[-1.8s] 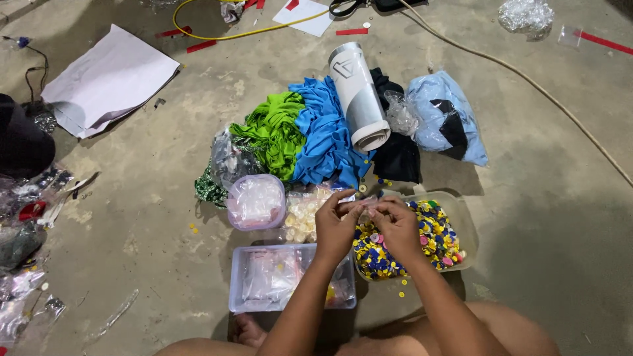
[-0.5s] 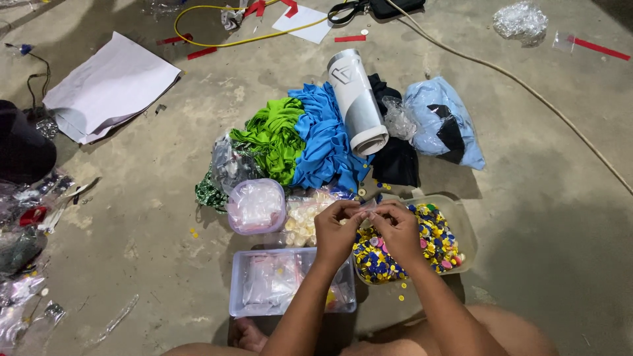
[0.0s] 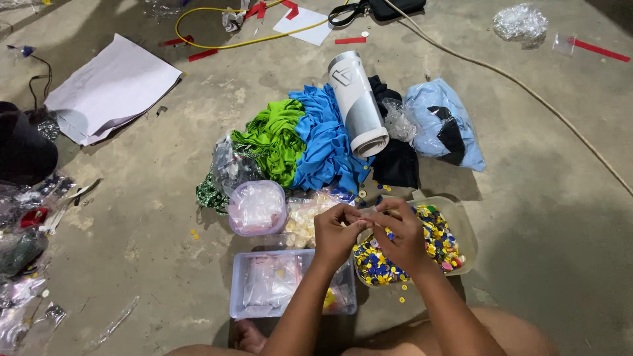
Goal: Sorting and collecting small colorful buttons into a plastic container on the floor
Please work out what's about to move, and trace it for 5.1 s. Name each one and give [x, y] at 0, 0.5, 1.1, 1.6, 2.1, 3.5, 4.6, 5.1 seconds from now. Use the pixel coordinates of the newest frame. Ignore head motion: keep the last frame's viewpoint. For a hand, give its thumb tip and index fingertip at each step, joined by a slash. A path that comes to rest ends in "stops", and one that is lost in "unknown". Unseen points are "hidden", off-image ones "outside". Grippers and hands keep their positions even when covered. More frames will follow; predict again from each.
small clear zip bag: [364, 217] [363, 225] [366, 234] [372, 232] [375, 233] [361, 227] [355, 221] [354, 221]
left hand: [370, 224]/[362, 216] [382, 240]/[370, 208] [384, 254]/[377, 232] [388, 244]/[374, 231] [392, 236]/[376, 229] [377, 234]/[365, 226] [371, 221]/[361, 221] [371, 222]/[362, 222]
right hand: [374, 216]/[363, 213] [372, 231]/[373, 232] [375, 231]/[367, 235] [391, 219]/[385, 211] [397, 226]/[378, 218] [380, 212]/[377, 209] [389, 236]/[386, 228] [375, 231]/[372, 232]

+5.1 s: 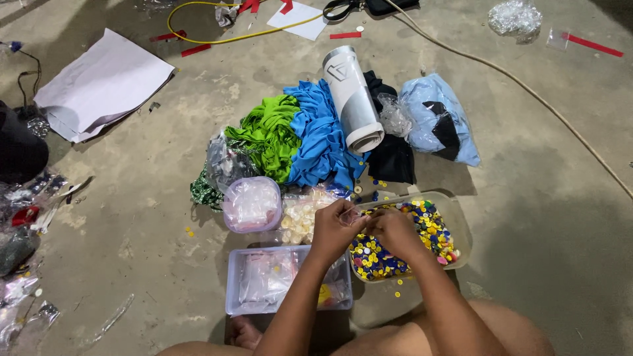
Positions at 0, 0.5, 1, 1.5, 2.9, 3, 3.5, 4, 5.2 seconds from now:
left hand: [367, 217]/[357, 217] [377, 231]/[364, 222] [369, 221]/[357, 218] [369, 222]/[358, 219] [364, 220]/[356, 216] [363, 219]/[355, 216] [365, 220]/[357, 217] [367, 220]/[359, 217] [370, 225]/[362, 221]
right hand: [371, 226]/[368, 227] [368, 218]/[366, 211] [386, 229]/[388, 231] [386, 226]/[384, 231] [368, 247]/[370, 241] [382, 247]/[376, 231] [373, 240]/[369, 236] [394, 232]/[390, 227] [386, 204]/[384, 201]

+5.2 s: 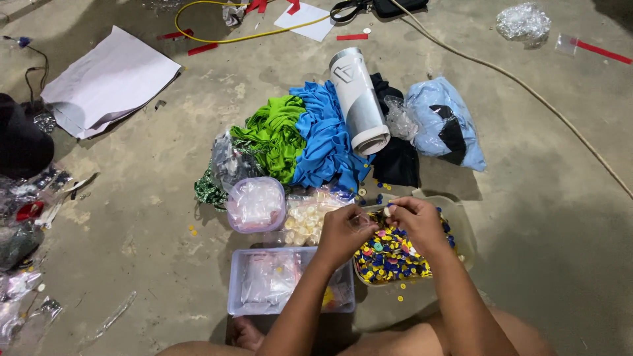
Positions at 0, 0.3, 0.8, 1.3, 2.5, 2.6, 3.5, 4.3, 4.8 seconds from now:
small clear zip bag: [360, 221] [369, 226] [364, 216] [367, 201] [373, 230] [373, 230] [365, 224] [351, 220] [331, 216]
small white buttons: [388, 211] [373, 222] hidden hidden hidden hidden hidden hidden hidden
left hand: [375, 228]/[367, 224] [385, 236]/[372, 228] [376, 216]/[372, 215] [369, 209]/[363, 195] [375, 215]/[376, 217] [374, 216]/[375, 218] [356, 211]/[356, 214] [354, 212]/[344, 218] [330, 205]/[325, 207]
right hand: [392, 208]/[389, 205] [376, 217]/[376, 211] [377, 232]/[371, 203] [370, 224]/[374, 215] [380, 211]/[376, 215] [379, 211]/[375, 217] [371, 214]/[368, 213] [354, 226]/[356, 217] [331, 224]/[334, 220]

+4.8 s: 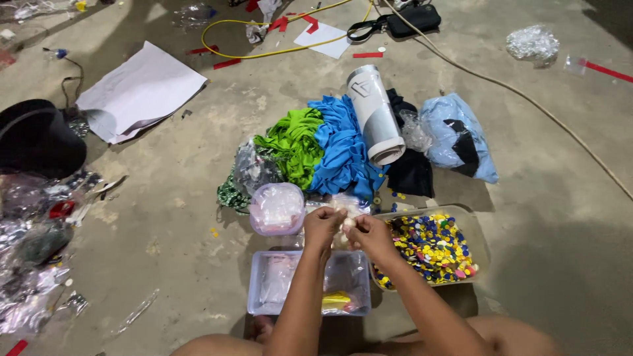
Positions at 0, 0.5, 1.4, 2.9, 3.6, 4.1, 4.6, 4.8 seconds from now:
small clear zip bag: [346, 222] [330, 234] [347, 233] hidden hidden hidden hidden hidden
left hand: [346, 210]/[340, 212] [316, 236]/[317, 235] [338, 222]/[341, 228] [387, 235]/[383, 243] [397, 234]/[389, 226] [390, 248]/[391, 233] [391, 252]/[391, 240] [391, 255]/[390, 242]
right hand: [347, 228]/[350, 225] [350, 244]/[350, 234] [357, 275]/[352, 273] [386, 246]/[385, 225] [387, 235]/[385, 236] [385, 238]/[381, 236] [387, 238]/[381, 234] [386, 241]/[382, 242]

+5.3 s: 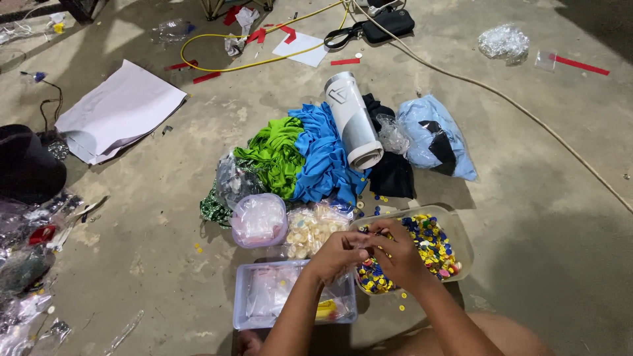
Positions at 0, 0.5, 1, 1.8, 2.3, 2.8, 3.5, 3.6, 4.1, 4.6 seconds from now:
small white buttons: hidden hidden hidden hidden hidden hidden hidden [392, 244] [395, 238] [398, 232]
left hand: [372, 254]/[377, 239] [376, 262]/[371, 248] [382, 270]/[375, 247] [367, 249]/[361, 241] [368, 255]/[355, 240] [369, 252]/[359, 240] [373, 253]/[361, 241] [372, 253]/[361, 241] [375, 259]/[367, 241] [377, 261]/[368, 238]
right hand: [367, 243]/[365, 245] [365, 250]/[363, 252] [361, 250]/[367, 262] [408, 232]/[399, 226] [383, 253]/[396, 230] [404, 259]/[394, 228] [390, 250]/[385, 246] [395, 249]/[390, 244] [392, 248]/[384, 244] [397, 226]/[396, 226]

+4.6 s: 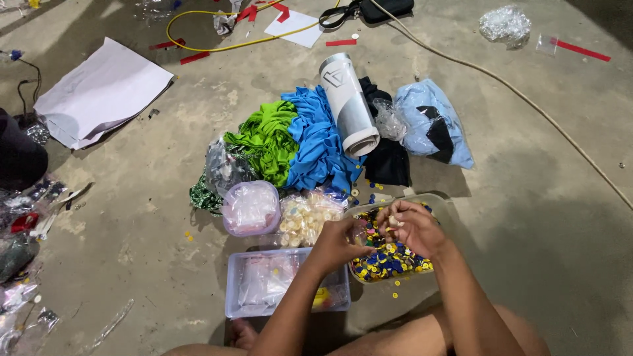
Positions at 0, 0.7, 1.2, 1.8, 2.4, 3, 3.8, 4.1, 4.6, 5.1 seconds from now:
small clear zip bag: [358, 234] [366, 235] [342, 223] [333, 218] [342, 219] [356, 229] [356, 233] [357, 231] [355, 233] [353, 225]
left hand: [372, 251]/[363, 228] [379, 247]/[368, 227] [365, 222]/[350, 211] [346, 212]/[334, 206] [366, 224]/[347, 206] [372, 240]/[361, 222] [374, 235]/[362, 227] [370, 235]/[361, 221] [372, 249]/[376, 232] [372, 235]/[362, 217]
right hand: [393, 215]/[392, 215] [382, 208]/[370, 199] [361, 265]/[360, 232] [382, 232]/[380, 224] [393, 238]/[391, 233] [381, 228]/[376, 230] [363, 231]/[358, 228] [359, 233]/[356, 235] [365, 233]/[363, 241] [402, 225]/[414, 211]

